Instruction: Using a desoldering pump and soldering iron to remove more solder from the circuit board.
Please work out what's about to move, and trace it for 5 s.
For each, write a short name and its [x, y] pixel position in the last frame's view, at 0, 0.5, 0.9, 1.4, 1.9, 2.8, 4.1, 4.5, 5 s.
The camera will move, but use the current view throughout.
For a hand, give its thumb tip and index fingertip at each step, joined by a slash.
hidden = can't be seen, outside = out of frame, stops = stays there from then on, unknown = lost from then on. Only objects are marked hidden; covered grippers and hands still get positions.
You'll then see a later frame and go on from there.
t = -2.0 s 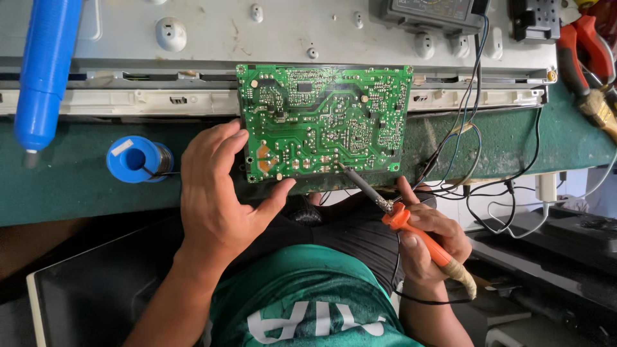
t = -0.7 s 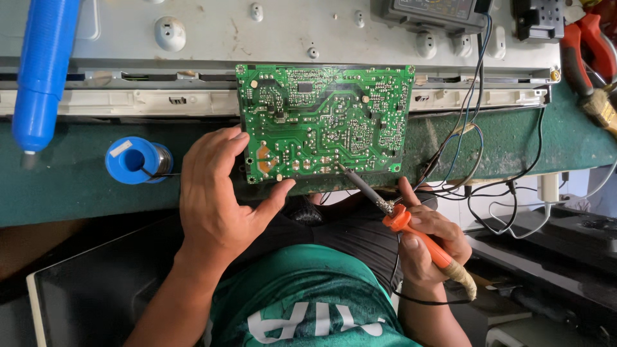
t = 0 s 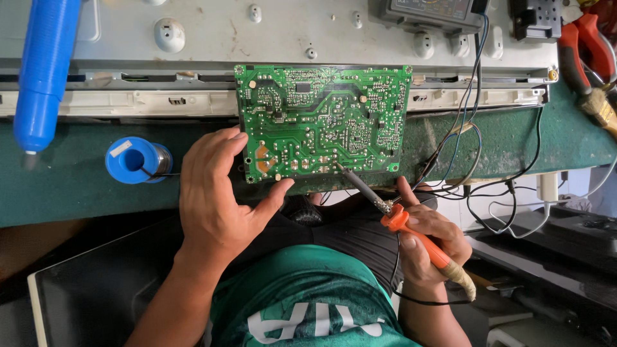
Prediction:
blue and yellow desoldering pump: [49, 48] [49, 48] [49, 48] [49, 48] [49, 48] [49, 48] outside [204, 221] [305, 245]
left hand: [289, 181]/[240, 145] [290, 181]/[241, 145] [289, 181]/[240, 145] [289, 180]/[240, 146] [289, 180]/[240, 146] [290, 181]/[241, 147] outside outside/[226, 162] outside/[349, 194]

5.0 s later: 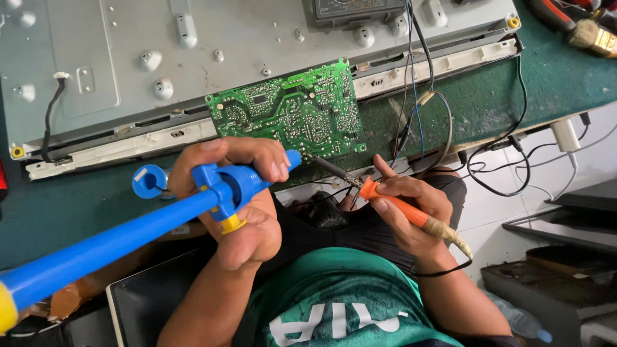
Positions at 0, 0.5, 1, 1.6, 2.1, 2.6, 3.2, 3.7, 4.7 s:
orange-handled soldering iron: [375, 193] [374, 192] [374, 194] [375, 193] [375, 193] [375, 193] [375, 194] [375, 193] [394, 197]
blue and yellow desoldering pump: [207, 199] [219, 198] [217, 198] [216, 197] [221, 196] [220, 196] [221, 194] [222, 195] [240, 202]
left hand: [233, 257]/[219, 156] [251, 251]/[234, 156] [249, 248]/[232, 159] [249, 220]/[230, 155] [253, 224]/[234, 154] [255, 217]/[232, 154] [251, 221]/[233, 154] [258, 204]/[236, 154] [262, 214]/[254, 165]
right hand: [380, 206]/[382, 198] [379, 206]/[381, 197] [379, 206]/[383, 199] [382, 206]/[384, 199] [383, 207]/[384, 199] [382, 206]/[384, 199] [382, 207]/[383, 200] [382, 207]/[384, 198] [405, 211]/[406, 202]

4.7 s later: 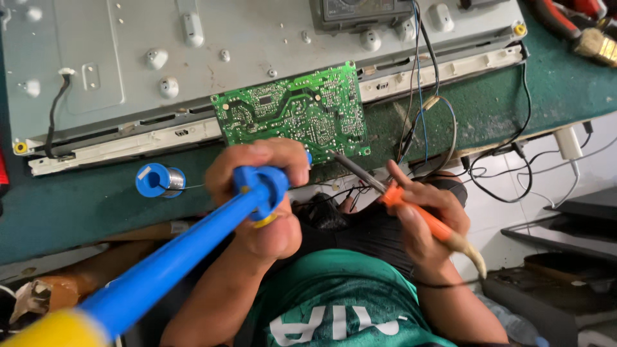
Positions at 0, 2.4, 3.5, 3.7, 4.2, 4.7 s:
orange-handled soldering iron: [397, 200] [404, 201] [400, 209] [385, 204] [381, 201] [375, 199]
blue and yellow desoldering pump: [247, 202] [113, 183] [109, 213] [125, 204] [154, 215] [240, 176]
blue spool of solder wire: [160, 181] hidden [162, 185] [162, 184] [211, 205] [262, 173]
left hand: [270, 215]/[263, 166] [43, 214]/[102, 163] [169, 207]/[119, 200] [176, 200]/[132, 190] [235, 225]/[176, 200] [287, 194]/[228, 169]
right hand: [408, 214]/[409, 205] [395, 243]/[402, 236] [408, 226]/[419, 218] [394, 220]/[403, 214] [390, 217]/[394, 209] [383, 214]/[389, 206]

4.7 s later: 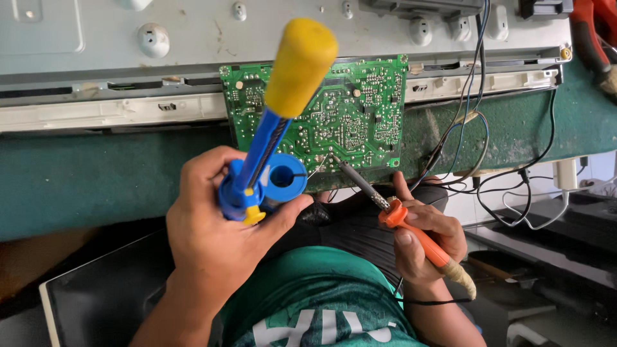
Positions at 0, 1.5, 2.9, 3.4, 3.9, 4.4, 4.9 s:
blue and yellow desoldering pump: [249, 178] [256, 173] [254, 171] [119, 178] [86, 179] [208, 185] [210, 180]
blue spool of solder wire: [282, 180] [289, 174] [284, 168] [168, 168] [144, 158] stops
left hand: [303, 205]/[236, 168] [312, 202]/[246, 161] [306, 192]/[242, 157] [190, 183]/[111, 171] [174, 182]/[71, 167] [251, 199]/[225, 179] [250, 194]/[227, 172]

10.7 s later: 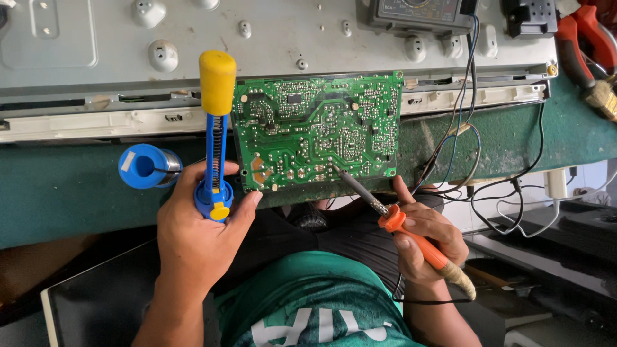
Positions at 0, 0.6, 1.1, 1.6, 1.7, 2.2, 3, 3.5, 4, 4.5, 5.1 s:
orange-handled soldering iron: [395, 221] [398, 220] [396, 223] [397, 222] [396, 222] [397, 222] [399, 221] [399, 223] [399, 223] [406, 225] [419, 229]
blue and yellow desoldering pump: [214, 185] [214, 186] [214, 186] [214, 185] [214, 185] [215, 185] [214, 184] [214, 187] [212, 185] [206, 183] [193, 186]
left hand: [255, 201]/[229, 179] [254, 201]/[230, 179] [255, 200]/[231, 179] [255, 201]/[231, 179] [255, 201]/[231, 179] [255, 200]/[231, 178] [255, 201]/[232, 180] [255, 201]/[233, 181] [254, 200]/[231, 183] [252, 199]/[229, 180] [249, 203]/[215, 176]
right hand: [404, 242]/[408, 231] [405, 239]/[410, 229] [403, 244]/[408, 233] [404, 242]/[415, 237] [404, 240]/[414, 237] [407, 240]/[415, 234] [408, 239]/[414, 233] [406, 242]/[410, 233] [405, 241]/[410, 233] [410, 242]/[412, 238] [417, 245]/[421, 242]

